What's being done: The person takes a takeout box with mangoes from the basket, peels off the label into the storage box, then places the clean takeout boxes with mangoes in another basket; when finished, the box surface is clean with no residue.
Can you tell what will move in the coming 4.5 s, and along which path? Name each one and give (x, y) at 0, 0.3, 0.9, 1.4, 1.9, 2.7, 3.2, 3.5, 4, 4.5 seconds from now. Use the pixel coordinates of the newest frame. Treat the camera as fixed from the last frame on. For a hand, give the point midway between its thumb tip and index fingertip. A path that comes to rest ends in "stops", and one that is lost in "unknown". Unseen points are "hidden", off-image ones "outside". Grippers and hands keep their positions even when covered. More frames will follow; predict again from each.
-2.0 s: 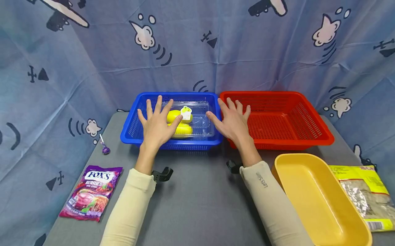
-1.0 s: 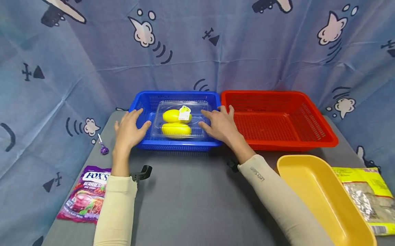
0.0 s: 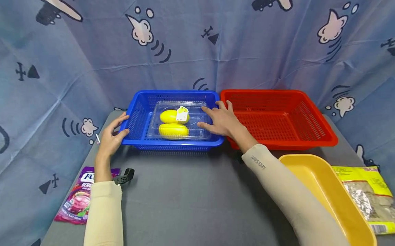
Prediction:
clear plastic takeout box with two mangoes: (179, 120) (177, 121) (176, 121) (181, 117) (185, 108) (219, 107) (246, 135) (246, 157) (242, 180) (239, 182)
white and yellow sticker label: (182, 114) (179, 115) (178, 115) (178, 111) (184, 101) (221, 99) (251, 127) (248, 148) (243, 171) (239, 174)
right hand: (207, 115) (206, 115) (203, 115) (203, 110) (212, 102) (256, 100) (291, 133) (293, 155) (282, 176) (275, 181)

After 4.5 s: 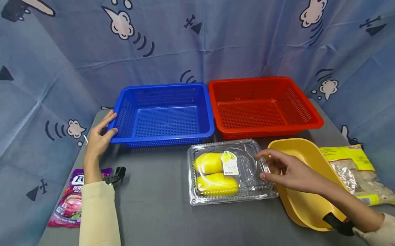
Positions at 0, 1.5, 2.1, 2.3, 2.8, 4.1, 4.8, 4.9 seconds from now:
white and yellow sticker label: (230, 163) (231, 166) (231, 166) (231, 166) (231, 166) (248, 150) (285, 157) (285, 159)
left hand: (124, 121) (134, 113) (198, 131) (211, 142) (216, 161) stops
right hand: (264, 167) (266, 172) (256, 152) (244, 153) (234, 159) (254, 140) (294, 152) (294, 155)

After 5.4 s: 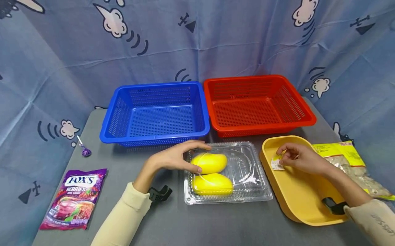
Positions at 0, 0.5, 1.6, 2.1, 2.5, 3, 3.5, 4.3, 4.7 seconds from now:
right hand: (286, 159) (285, 159) (280, 162) (281, 160) (284, 160) (284, 161) (285, 160) (303, 110) (302, 110)

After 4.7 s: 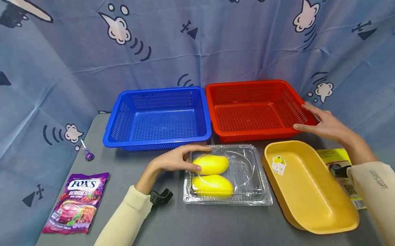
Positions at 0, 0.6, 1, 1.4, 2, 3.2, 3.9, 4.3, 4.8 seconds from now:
clear plastic takeout box with two mangoes: (226, 174) (227, 175) (226, 179) (225, 183) (225, 189) (255, 102) (252, 106) (249, 111) (249, 111)
left hand: (213, 159) (213, 160) (213, 161) (212, 162) (208, 161) (231, 89) (237, 97) (238, 99) (237, 100)

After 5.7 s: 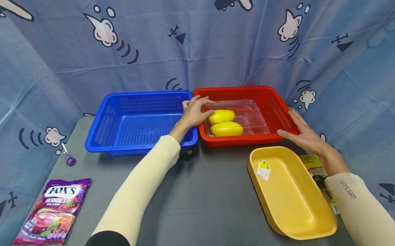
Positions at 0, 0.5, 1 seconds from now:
left hand: (221, 107) (222, 114) (204, 120)

